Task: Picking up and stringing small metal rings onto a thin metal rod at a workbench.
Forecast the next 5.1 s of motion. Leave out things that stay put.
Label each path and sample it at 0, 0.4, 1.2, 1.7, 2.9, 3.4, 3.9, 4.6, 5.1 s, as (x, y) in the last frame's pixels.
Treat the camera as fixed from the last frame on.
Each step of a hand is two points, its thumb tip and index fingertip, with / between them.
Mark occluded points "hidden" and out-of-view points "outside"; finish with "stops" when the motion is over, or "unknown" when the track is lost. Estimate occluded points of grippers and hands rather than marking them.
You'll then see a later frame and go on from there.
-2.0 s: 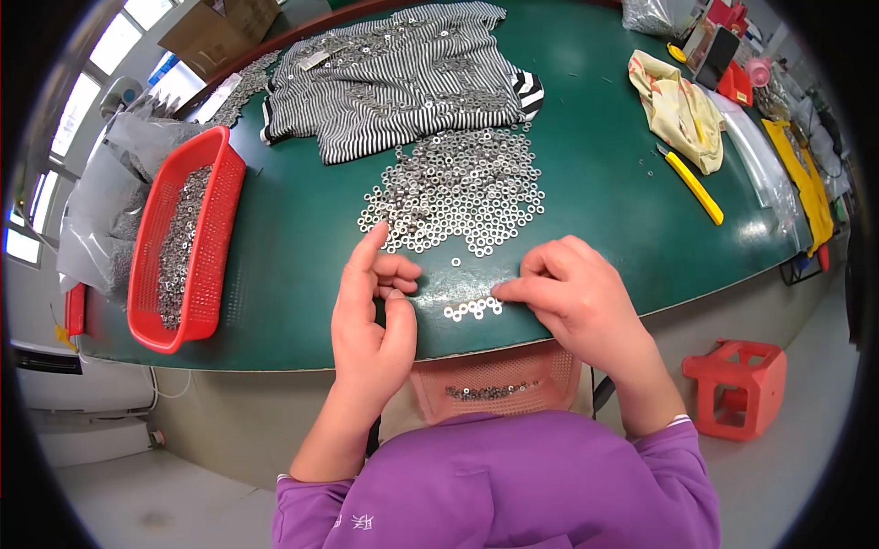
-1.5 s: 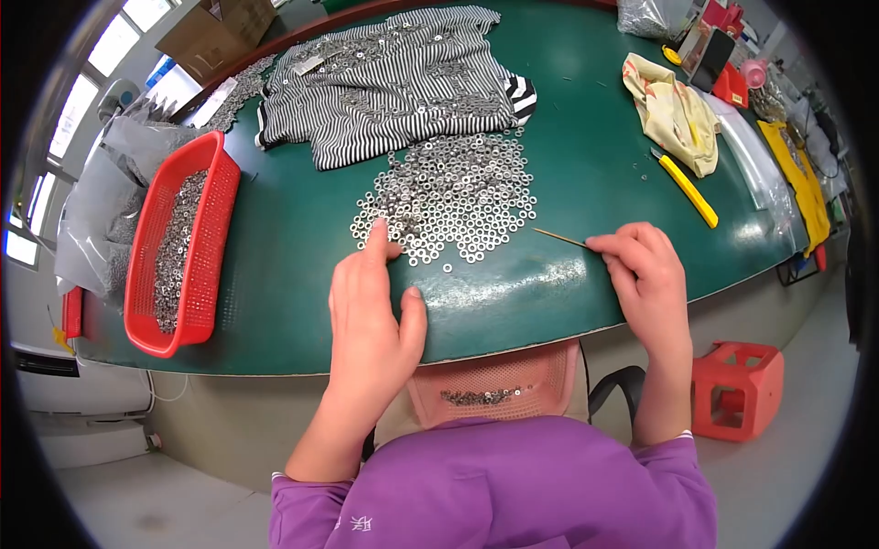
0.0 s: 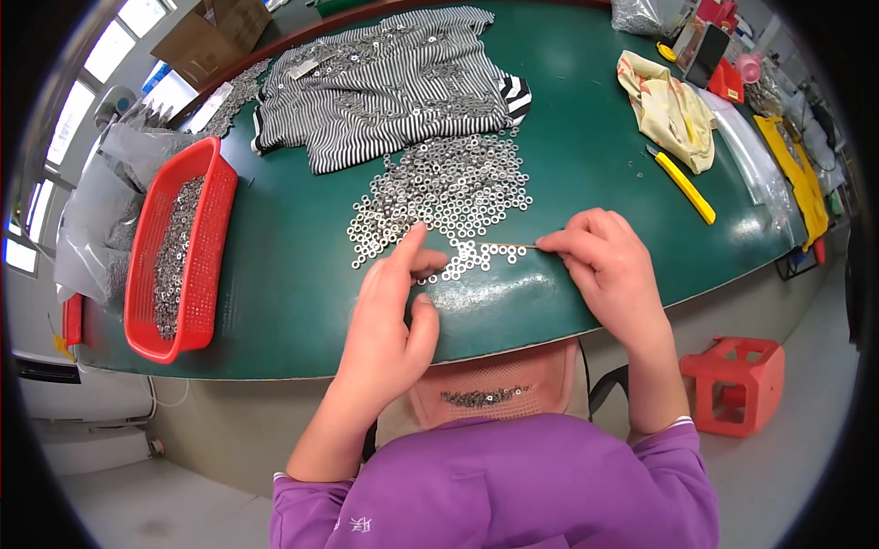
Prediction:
thin metal rod: (508, 246) (466, 272) (478, 377) (529, 220) (456, 295) (564, 233) (477, 255) (488, 281) (492, 354)
left hand: (418, 299)/(422, 223) (403, 298)/(408, 229) (406, 295)/(390, 216) (430, 290)/(418, 211) (393, 291)/(383, 218) (422, 291)/(415, 214) (417, 290)/(408, 212) (403, 295)/(403, 222) (412, 293)/(413, 218)
right hand: (568, 253)/(552, 243) (531, 276)/(509, 265) (543, 352)/(520, 351) (579, 236)/(568, 227) (519, 299)/(503, 289) (608, 253)/(596, 242) (539, 260)/(525, 250) (548, 284)/(532, 275) (562, 326)/(544, 324)

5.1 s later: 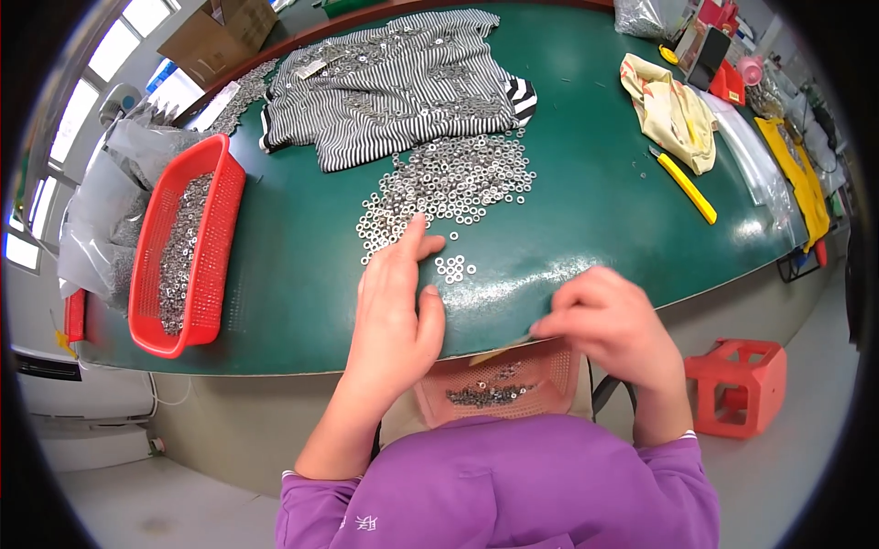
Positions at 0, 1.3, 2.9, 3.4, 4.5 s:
thin metal rod: (500, 350) (522, 231) (618, 215) (593, 225) (516, 281)
left hand: (421, 289)/(424, 215) (407, 282)/(399, 206) (420, 292)/(426, 209) (411, 288)/(422, 215) (416, 286)/(436, 227)
right hand: (568, 323)/(550, 321) (571, 247)/(560, 233) (669, 238)/(656, 217) (636, 252)/(627, 236) (572, 285)/(563, 274)

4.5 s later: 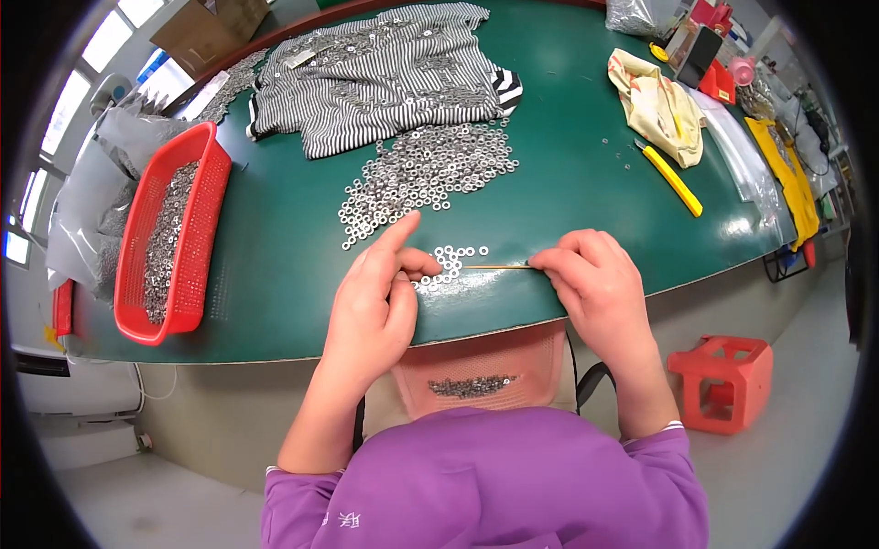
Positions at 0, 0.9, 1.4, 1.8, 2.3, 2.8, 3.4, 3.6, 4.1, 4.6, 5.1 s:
thin metal rod: (496, 268) (473, 342) (479, 240) (447, 262) (520, 283) (523, 203) (530, 232) (508, 240) (464, 250) (451, 306) (538, 219)
left hand: (395, 272)/(415, 212) (369, 260)/(343, 195) (385, 271)/(367, 192) (363, 258)/(338, 193) (369, 264)/(350, 199) (487, 300)/(489, 228) (401, 283)/(364, 210) (398, 280)/(372, 205) (363, 276)/(342, 206) (365, 276)/(337, 207) (398, 284)/(408, 212)
right hand: (554, 272)/(544, 261) (540, 320)/(521, 314) (534, 247)/(522, 238) (508, 260)/(491, 252) (571, 281)/(559, 272) (569, 224)/(560, 215) (581, 243)/(572, 232) (560, 251)/(548, 240) (523, 255)/(509, 244) (512, 294)/(494, 287) (586, 235)/(577, 222)

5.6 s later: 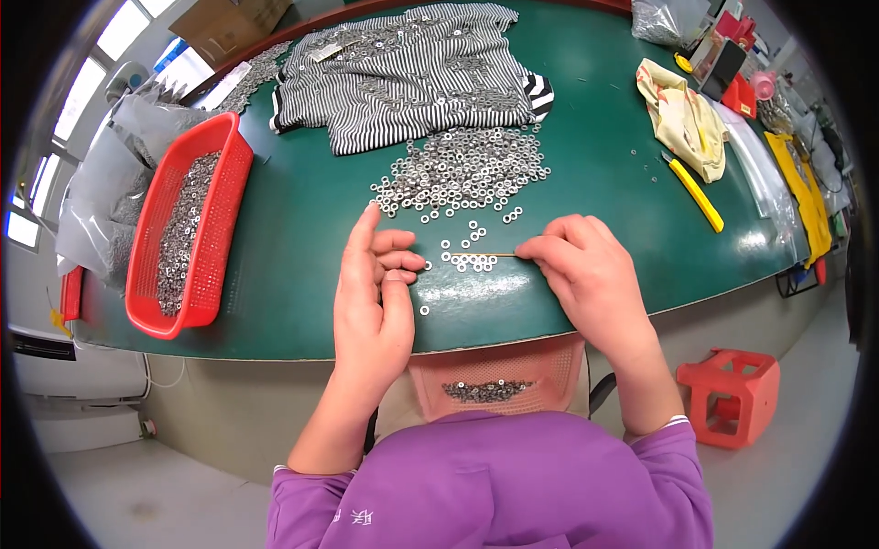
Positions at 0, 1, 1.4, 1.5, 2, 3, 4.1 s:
thin metal rod: (485, 254) (449, 283) (513, 326) (555, 250) (509, 229) (565, 248) (582, 222)
left hand: (391, 275)/(374, 204) (369, 266)/(353, 206) (407, 274)/(406, 209) (424, 273)/(431, 200) (427, 258)/(421, 192) (452, 259)/(439, 197) (520, 217)/(515, 147)
right hand: (543, 262)/(531, 252) (505, 280)/(489, 272) (574, 314)/(558, 309) (606, 261)/(596, 247) (563, 239)/(553, 228) (611, 262)/(603, 251) (621, 250)/(614, 234)

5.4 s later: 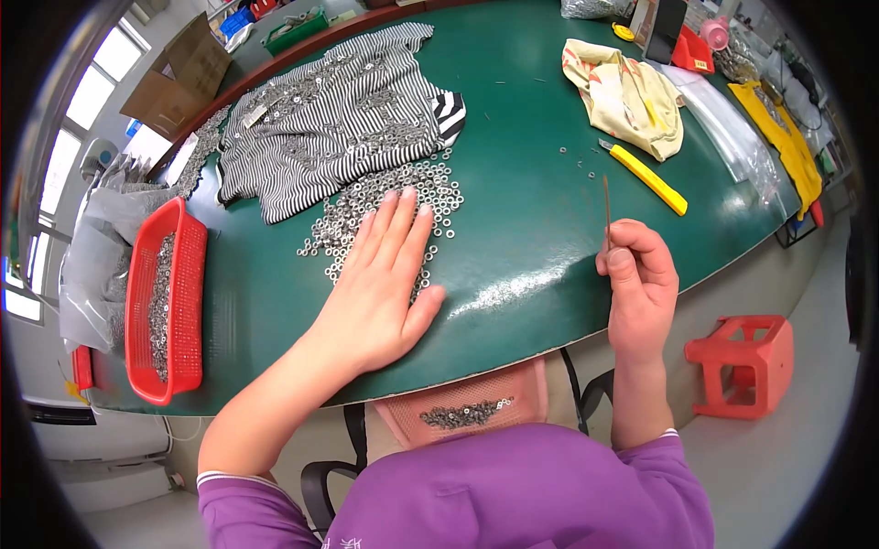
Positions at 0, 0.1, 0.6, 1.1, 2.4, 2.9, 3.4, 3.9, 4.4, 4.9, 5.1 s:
thin metal rod: (607, 213) (597, 212) (557, 228) (564, 225) (591, 231) (590, 237) (585, 236) (592, 234) (600, 233) (608, 230) (637, 226)
left hand: (437, 288)/(422, 208) (446, 254)/(441, 181) (455, 310)/(454, 225) (460, 346)/(471, 259) (396, 240)/(421, 208) (414, 234)/(427, 203) (387, 234)/(412, 213) (434, 249)/(446, 219) (522, 305)/(502, 269) (526, 312)/(501, 268) (571, 347)/(553, 290)
right hand: (606, 253)/(603, 234) (603, 251)/(600, 233) (586, 257)/(576, 242) (592, 252)/(579, 235) (605, 246)/(596, 240) stops

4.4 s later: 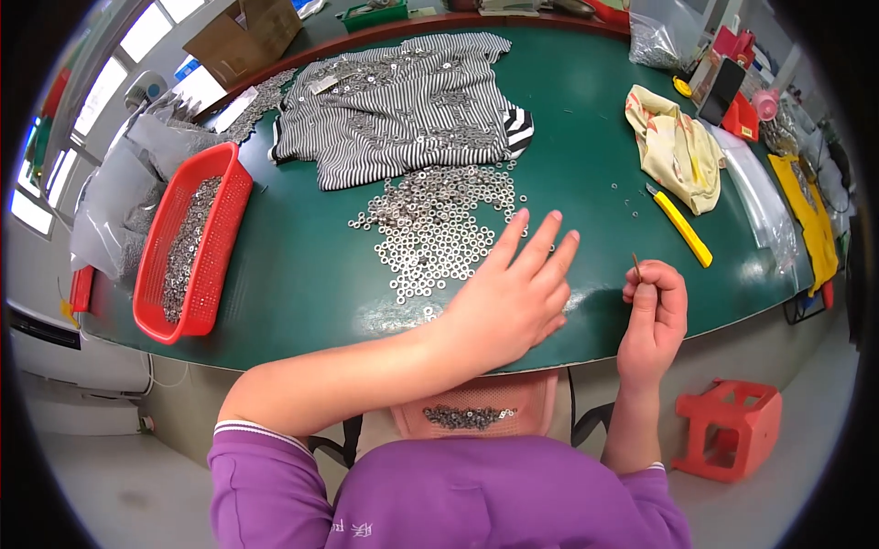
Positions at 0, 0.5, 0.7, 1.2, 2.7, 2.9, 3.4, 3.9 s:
thin metal rod: (637, 268) (644, 266) (670, 268) (681, 264) (677, 276) stops
left hand: (553, 320)/(542, 282) (555, 327)/(541, 282) (588, 368)/(583, 312) (465, 268)/(464, 196) (382, 266)/(369, 200) (407, 276)/(411, 204) (435, 284)/(451, 213) (438, 293)/(450, 219)
right hand: (643, 280)/(635, 274) (648, 278)/(642, 270) (659, 278)/(655, 268) (667, 282)/(662, 271) (663, 289)/(660, 279) stops

